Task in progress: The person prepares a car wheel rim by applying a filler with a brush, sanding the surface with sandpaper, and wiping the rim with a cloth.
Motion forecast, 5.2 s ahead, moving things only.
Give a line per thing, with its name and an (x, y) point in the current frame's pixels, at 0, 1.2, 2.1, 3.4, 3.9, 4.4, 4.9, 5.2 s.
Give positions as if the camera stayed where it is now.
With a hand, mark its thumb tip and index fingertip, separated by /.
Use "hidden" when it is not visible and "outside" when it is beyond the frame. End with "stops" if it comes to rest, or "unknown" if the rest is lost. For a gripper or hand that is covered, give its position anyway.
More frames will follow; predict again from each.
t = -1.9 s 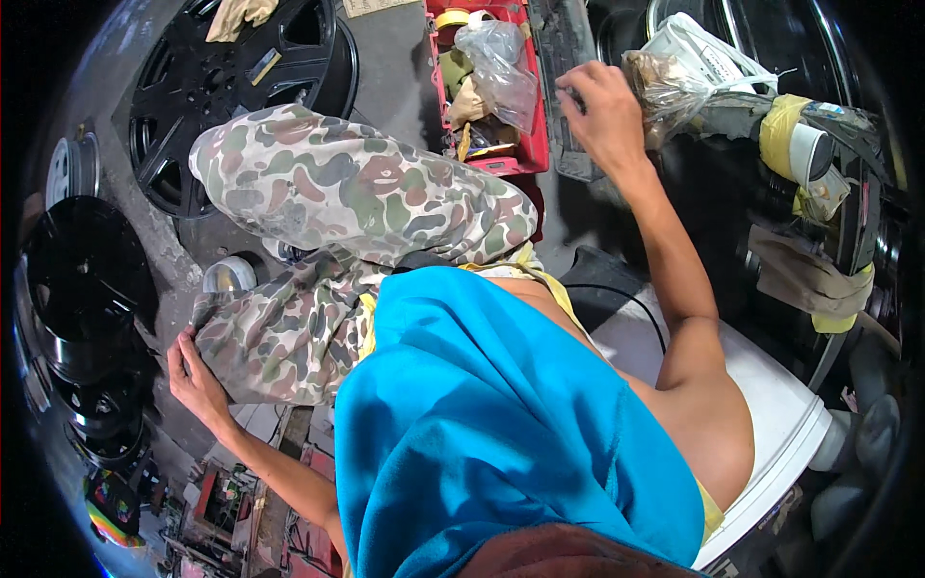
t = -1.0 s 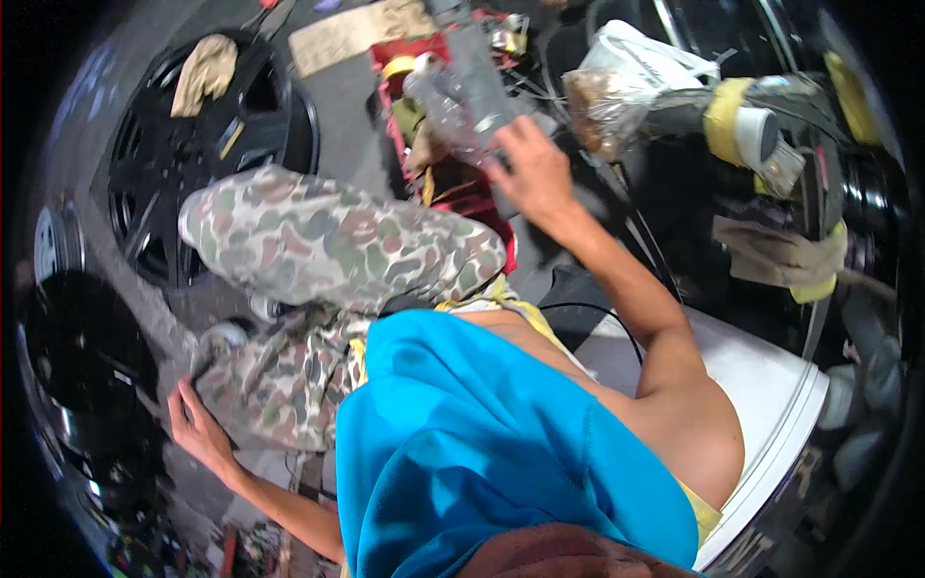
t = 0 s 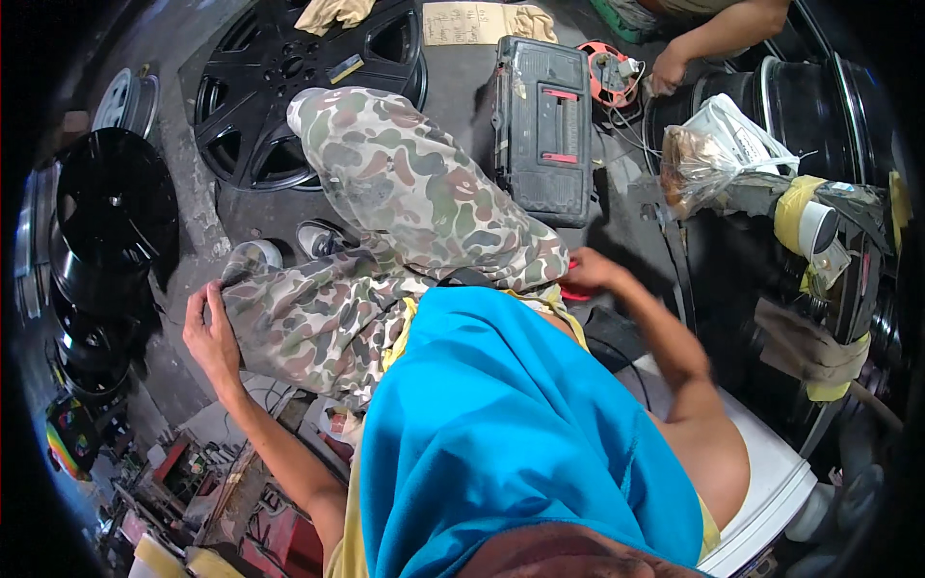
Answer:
red cloth with neon yellow band: (572, 279) (215, 310) (196, 212) hidden outside outside stops
left hand: (210, 283)/(212, 281) (211, 248)/(238, 224) (265, 209)/(253, 199) unknown
right hand: (560, 276)/(563, 268) (242, 234)/(219, 234) (306, 164)/(286, 154) unknown

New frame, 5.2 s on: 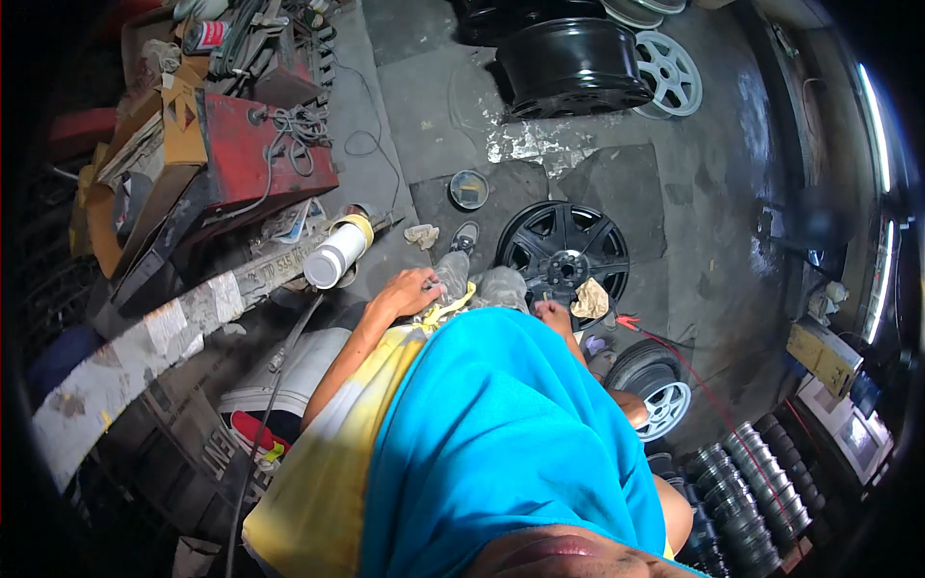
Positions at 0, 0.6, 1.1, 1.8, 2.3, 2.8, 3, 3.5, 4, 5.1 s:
metal can with red and white label: (207, 35) (207, 35) (207, 35) (207, 35) (207, 35) (207, 35) (207, 35) (205, 50) (206, 38) (219, 9)
left hand: (441, 290)/(433, 281) (452, 230)/(445, 235) (490, 135)/(476, 139) (419, 48)/(414, 61) (209, 7)/(212, 9) (146, 196)/(134, 200) (142, 201)/(136, 211) (145, 219)/(145, 237) (79, 200)/(82, 220) (420, 91)/(407, 83)
right hand: (538, 304)/(536, 307) (556, 210)/(555, 214) (608, 153)/(604, 156) (536, 73)/(534, 76) outside (229, 5)/(223, 9) (204, 31)/(185, 36) (216, 49)/(181, 56) (207, 40)/(174, 50) (220, 7)/(168, 53)

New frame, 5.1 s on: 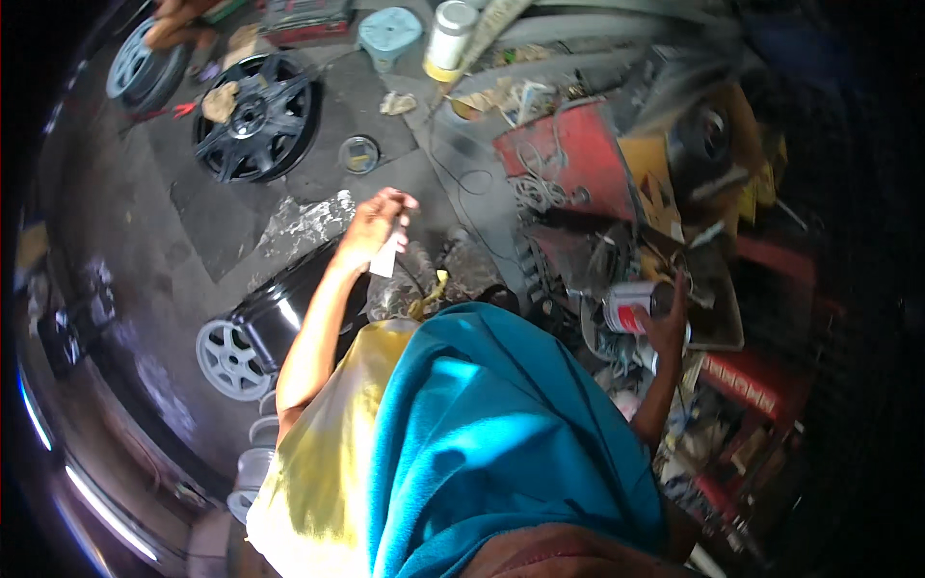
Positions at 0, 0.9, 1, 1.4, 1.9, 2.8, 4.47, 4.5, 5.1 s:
metal can with red and white label: (636, 306) (547, 252) (543, 248) (498, 210) (356, 117) outside (340, 62) (343, 63) (351, 76)
small white tube with red label: (386, 253) hidden hidden hidden hidden hidden (345, 25) (345, 27) (347, 55)
left hand: (399, 197)/(414, 205) (435, 218)/(437, 215) (435, 231)/(436, 225) (434, 235)/(432, 226) (259, 140)/(261, 139) (199, 85)/(201, 96) outside outside (332, 27)/(337, 27)
right hand: (635, 307)/(682, 269) (543, 261)/(575, 232) (536, 258)/(563, 226) (496, 226)/(496, 176) (365, 126)/(351, 83) outside (346, 51)/(343, 72) (347, 53)/(346, 72) (365, 60)/(364, 74)

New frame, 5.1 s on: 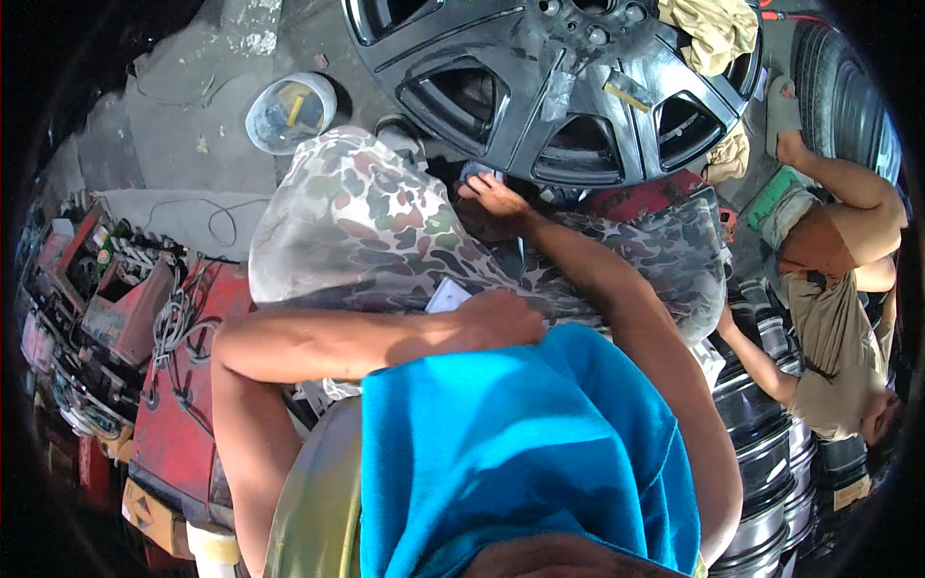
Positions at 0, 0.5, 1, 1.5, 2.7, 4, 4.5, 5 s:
red toolbox with dark grey lid: (650, 198) (650, 198) hidden hidden hidden (654, 253) (646, 249) (643, 269)
metal can with red and white label: (478, 182) hidden hidden hidden (346, 162) hidden hidden hidden
small white tube with red label: (448, 298) (469, 256) hidden hidden hidden hidden hidden hidden
left hand: (523, 354)/(520, 341) (547, 317)/(548, 297) (296, 413)/(271, 387) (295, 348)/(279, 331) (331, 299)/(328, 298) (231, 156)/(232, 134) (592, 229)/(586, 186) (556, 199)/(540, 167)
right hand: (478, 224)/(456, 203) (478, 190)/(464, 170) (481, 184)/(462, 156) (420, 175)/(383, 150) (377, 177)/(332, 153) (592, 243)/(598, 235) (585, 264)/(591, 253) (581, 289)/(594, 275)

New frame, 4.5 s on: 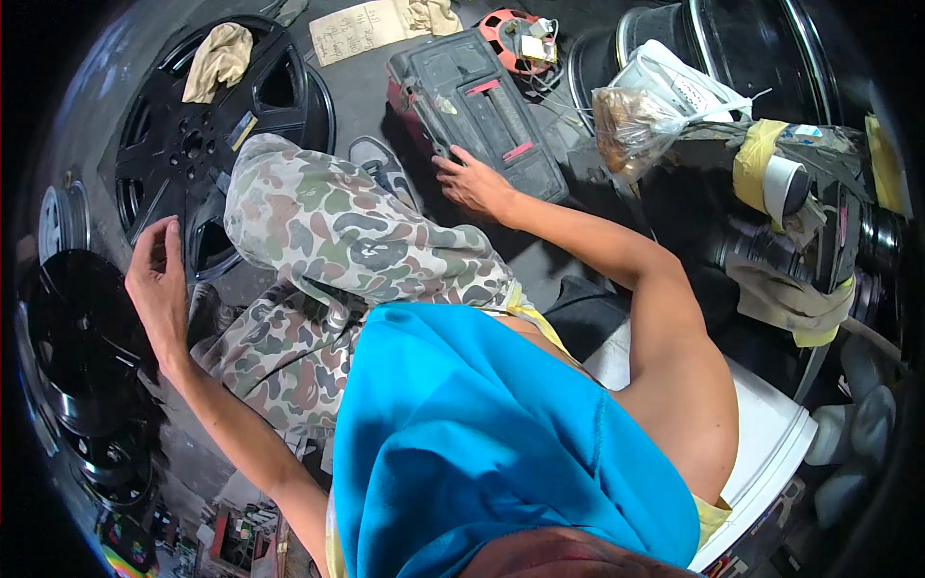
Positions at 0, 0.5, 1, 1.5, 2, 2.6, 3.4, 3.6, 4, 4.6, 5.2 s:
red toolbox with dark grey lid: (474, 123) (478, 132) (466, 146) (471, 151) (473, 152) (462, 148) stops
crumpled clear plastic bag: hidden hidden (480, 127) (480, 127) (480, 127) (454, 125) (512, 230) stops
olive green rag: hidden hidden hidden (437, 150) (437, 150) (437, 150) (434, 130) (434, 130) (473, 142) (503, 155) (484, 195)
white tape roll: hidden hidden (438, 86) (438, 86) (438, 86) (451, 92) (491, 184) hidden hidden hidden hidden
left hand: (171, 223)/(170, 217) (195, 229)/(194, 229) (197, 224)/(194, 225) (206, 230)/(203, 231) (212, 237)/(209, 235) (216, 247)/(213, 243) (228, 248)/(225, 247) (230, 251)/(227, 251) stops
right hand: (455, 197)/(453, 187) (474, 213)/(451, 193) (557, 152)/(560, 114) (595, 144)/(594, 109) (582, 146)/(586, 118) (473, 151)/(458, 125) (450, 161)/(432, 127) (454, 169)/(427, 140) (503, 183)/(499, 170) (523, 205)/(528, 189) (439, 122)/(429, 99)

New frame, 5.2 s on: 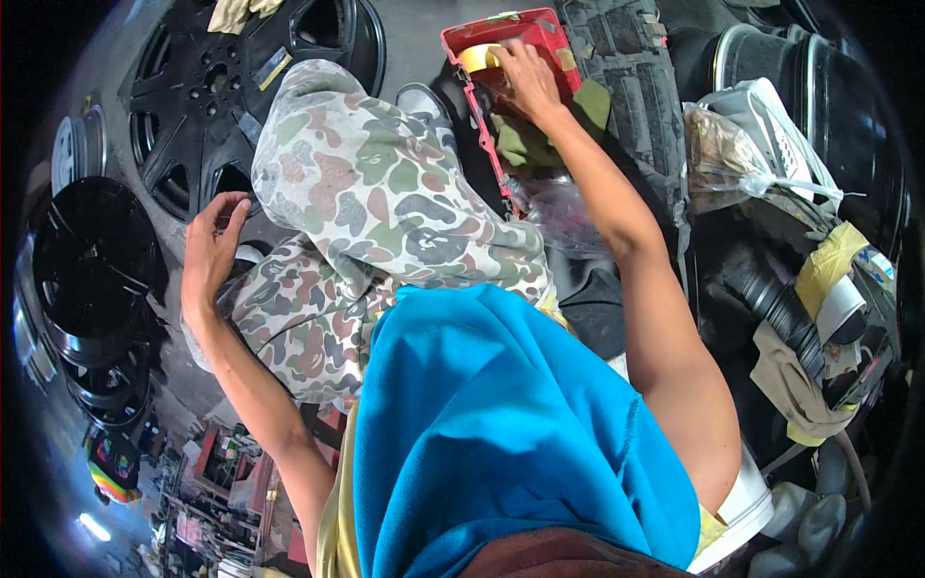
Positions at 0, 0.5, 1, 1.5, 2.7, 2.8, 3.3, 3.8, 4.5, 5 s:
yellow masking tape roll: (481, 58) (532, 134) (524, 127) hidden hidden hidden hidden hidden hidden hidden
left hand: (245, 202)/(242, 198) (244, 210)/(242, 207) (245, 208)/(243, 204) (245, 211)/(244, 208) (197, 242)/(192, 231) (182, 293)/(177, 282) (227, 383)/(220, 367) (213, 406)/(210, 399) (275, 314)/(260, 313) (299, 257)/(254, 265)
right hand: (504, 80)/(498, 53) (561, 143)/(544, 117) (538, 123)/(533, 100) (498, 93)/(505, 79) (516, 89)/(516, 89) (514, 87)/(512, 86) (526, 58)/(525, 46) (666, 48)/(688, 55) unknown

